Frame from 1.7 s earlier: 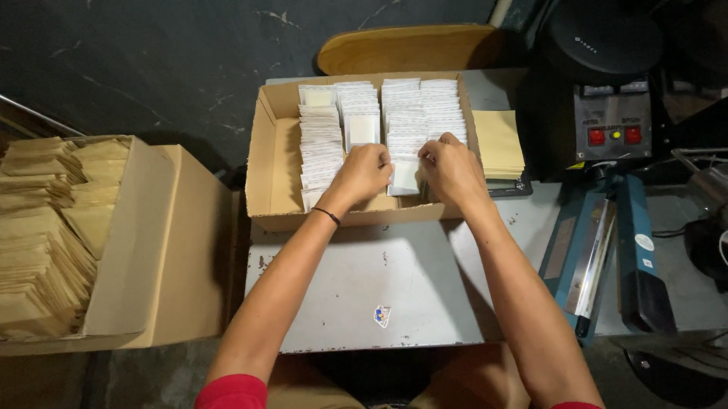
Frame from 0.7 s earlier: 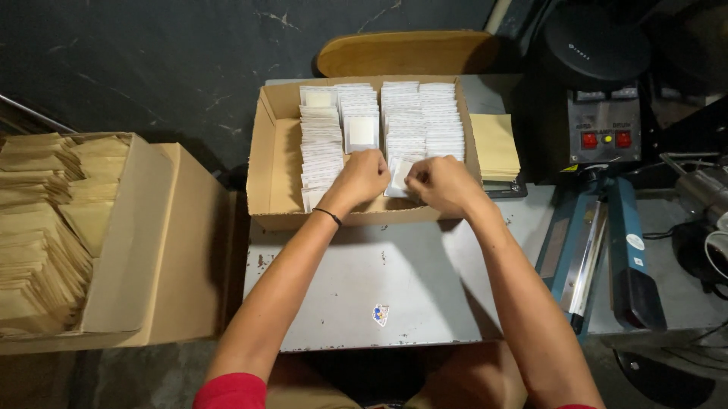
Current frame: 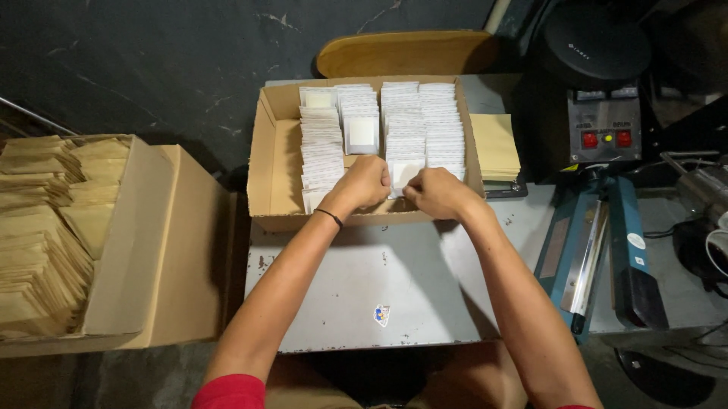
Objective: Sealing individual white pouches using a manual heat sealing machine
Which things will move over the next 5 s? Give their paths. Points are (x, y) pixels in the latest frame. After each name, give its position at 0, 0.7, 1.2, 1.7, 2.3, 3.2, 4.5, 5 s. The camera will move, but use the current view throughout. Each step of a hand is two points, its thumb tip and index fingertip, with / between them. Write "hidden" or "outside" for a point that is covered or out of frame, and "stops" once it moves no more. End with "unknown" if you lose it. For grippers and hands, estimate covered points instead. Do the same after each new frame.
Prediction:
white pouch: (362, 134) (362, 134) (362, 134) (362, 134) (355, 127) (355, 120) (414, 163) (474, 243)
left hand: (386, 194)/(387, 194) (389, 186)/(390, 182) (390, 187)/(388, 185) (364, 161)/(366, 155) (368, 159)/(367, 168) (369, 156)/(368, 164) (414, 160)/(407, 171) (466, 233)/(461, 240)
right hand: (406, 192)/(410, 198) (398, 196)/(403, 200) (403, 194)/(405, 199) (390, 177)/(389, 178) (374, 121)/(369, 114) (368, 119)/(360, 105) (434, 153)/(438, 164) (500, 212)/(496, 230)

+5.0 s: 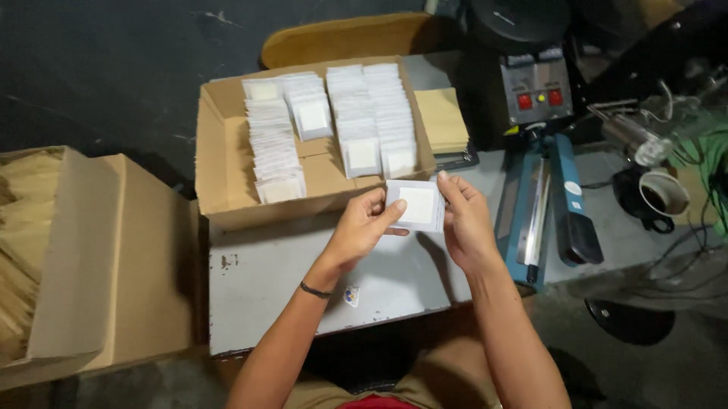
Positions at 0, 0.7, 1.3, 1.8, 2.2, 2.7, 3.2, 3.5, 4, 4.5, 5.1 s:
white pouch: (415, 206) (452, 214) (493, 205) (522, 204) (524, 207) stops
left hand: (407, 198)/(405, 206) (442, 206)/(439, 215) (483, 197)/(480, 204) (510, 200)/(504, 207) (515, 203)/(509, 212) stops
right hand: (438, 174)/(437, 191) (471, 235)/(462, 243) (507, 258)/(511, 264) (511, 256)/(563, 238) (508, 256)/(562, 238) (508, 257)/(561, 242) (520, 272)/(583, 252) (551, 275)/(626, 252) (535, 282)/(566, 266) stops

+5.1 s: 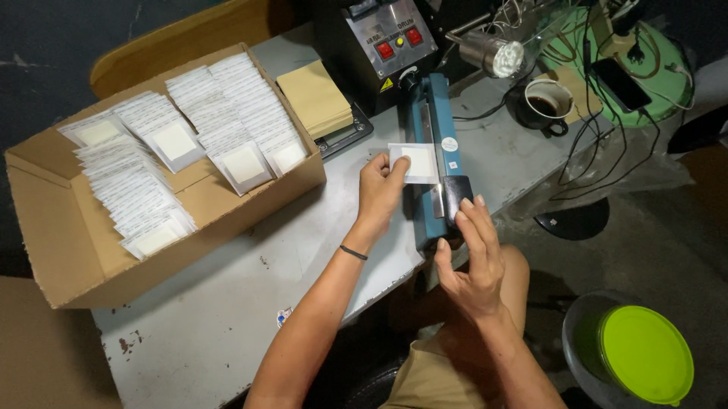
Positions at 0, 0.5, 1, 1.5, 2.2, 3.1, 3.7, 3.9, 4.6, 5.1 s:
white pouch: (413, 162) (414, 163) (417, 164) (417, 165) (418, 161) (360, 189) (324, 226) (323, 220) (339, 207) (363, 199)
left hand: (407, 160)/(404, 172) (408, 160)/(406, 171) (407, 154)/(406, 173) (396, 149)/(409, 160) (406, 159)/(403, 173) (345, 190)/(339, 204) (325, 224)/(316, 215) (319, 220)/(311, 214) (299, 219)/(303, 197) (351, 197)/(349, 210)
right hand: (442, 236)/(457, 213) (442, 236)/(459, 214) (434, 235)/(460, 216) (431, 235)/(460, 217) (446, 222)/(478, 193) (374, 211)/(408, 174) (337, 201)/(334, 204) (355, 192)/(350, 199) (349, 211)/(353, 222) (385, 210)/(382, 222)

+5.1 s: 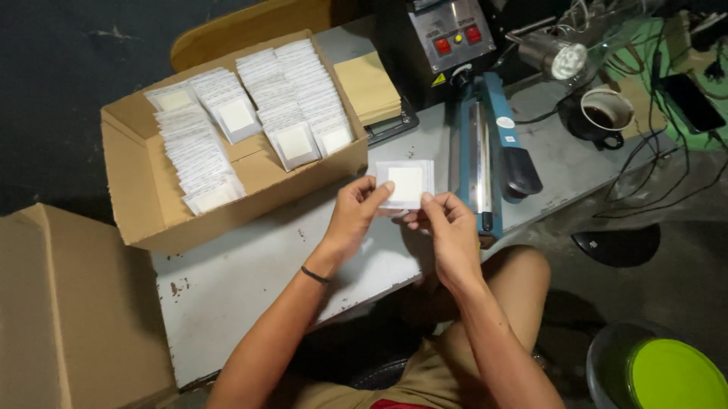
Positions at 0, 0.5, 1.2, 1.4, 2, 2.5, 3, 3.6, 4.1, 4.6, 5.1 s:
white pouch: (405, 184) (446, 151) (460, 151) (460, 151) (461, 152) (459, 152) (459, 152) (459, 153) (463, 153) stops
left hand: (394, 180)/(390, 193) (436, 149)/(438, 153) (455, 147)/(447, 159) (455, 148)/(446, 160) (456, 148)/(449, 158) (454, 150)/(449, 159) (456, 149)/(448, 160) (455, 149)/(445, 160) (454, 143)/(458, 153) (446, 143)/(458, 156) (460, 150)/(452, 167)
right hand: (424, 197)/(420, 209) (467, 215)/(478, 232) (450, 214)/(504, 181) (451, 213)/(506, 179) (469, 225)/(532, 185) (483, 211)/(520, 168) (471, 229)/(497, 203) (471, 228)/(495, 207) (460, 223)/(494, 208) (461, 225)/(495, 209) (482, 205)/(524, 179)

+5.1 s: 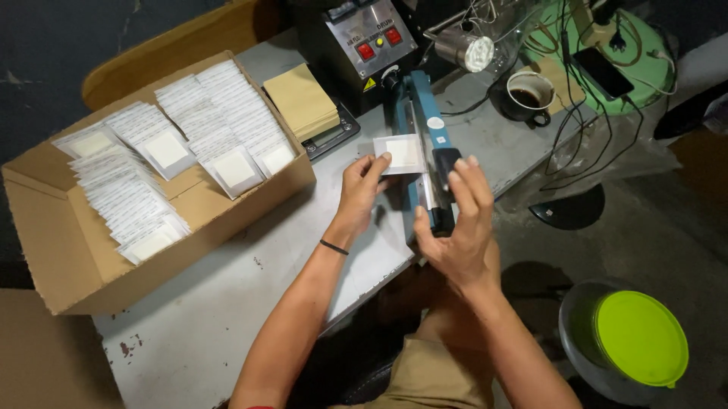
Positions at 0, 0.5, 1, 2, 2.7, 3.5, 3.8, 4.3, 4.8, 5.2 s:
white pouch: (399, 155) (386, 151) (339, 180) (307, 225) (302, 227) (280, 219) (229, 177) (232, 174) (231, 180) (228, 174)
left hand: (393, 152)/(389, 169) (370, 153)/(369, 169) (327, 192)/(325, 204) (281, 211)/(287, 207) (272, 214)/(277, 212) (245, 232)/(236, 224) (189, 199)/(178, 186) (194, 183)/(196, 174) (191, 182)/(192, 184) (190, 177)/(191, 177)
right hand: (419, 205)/(450, 175) (426, 224)/(441, 229) (352, 186)/(352, 189) (304, 202)/(301, 206) (302, 209)/(302, 207) (274, 202)/(272, 205) (213, 166)/(212, 171) (225, 157)/(225, 154) (204, 193)/(221, 203) (192, 203)/(214, 211)

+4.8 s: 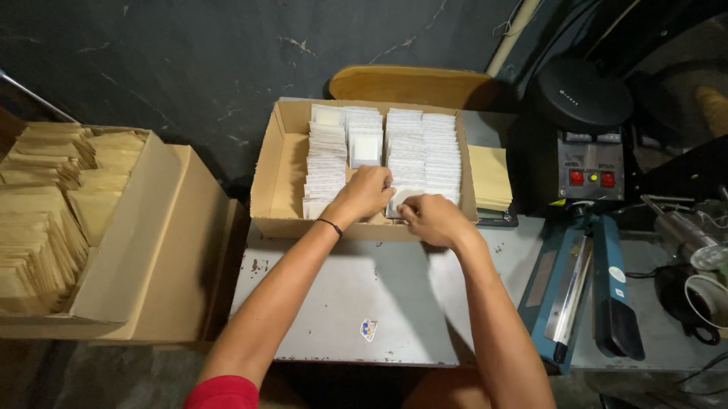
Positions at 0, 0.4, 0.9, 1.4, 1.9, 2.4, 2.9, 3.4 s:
left hand: (391, 192)/(388, 192) (392, 188)/(390, 188) (388, 188)/(386, 182) (390, 192)/(386, 186) (390, 195)/(385, 188) (382, 185)/(379, 177) (364, 187)/(367, 181) (363, 176)/(362, 179)
right hand: (404, 209)/(404, 222) (392, 211)/(392, 223) (393, 213)/(391, 210) (393, 214)/(396, 209) (395, 217)/(397, 211) (398, 214)/(400, 214) (389, 170)/(385, 169) (377, 135)/(373, 131)

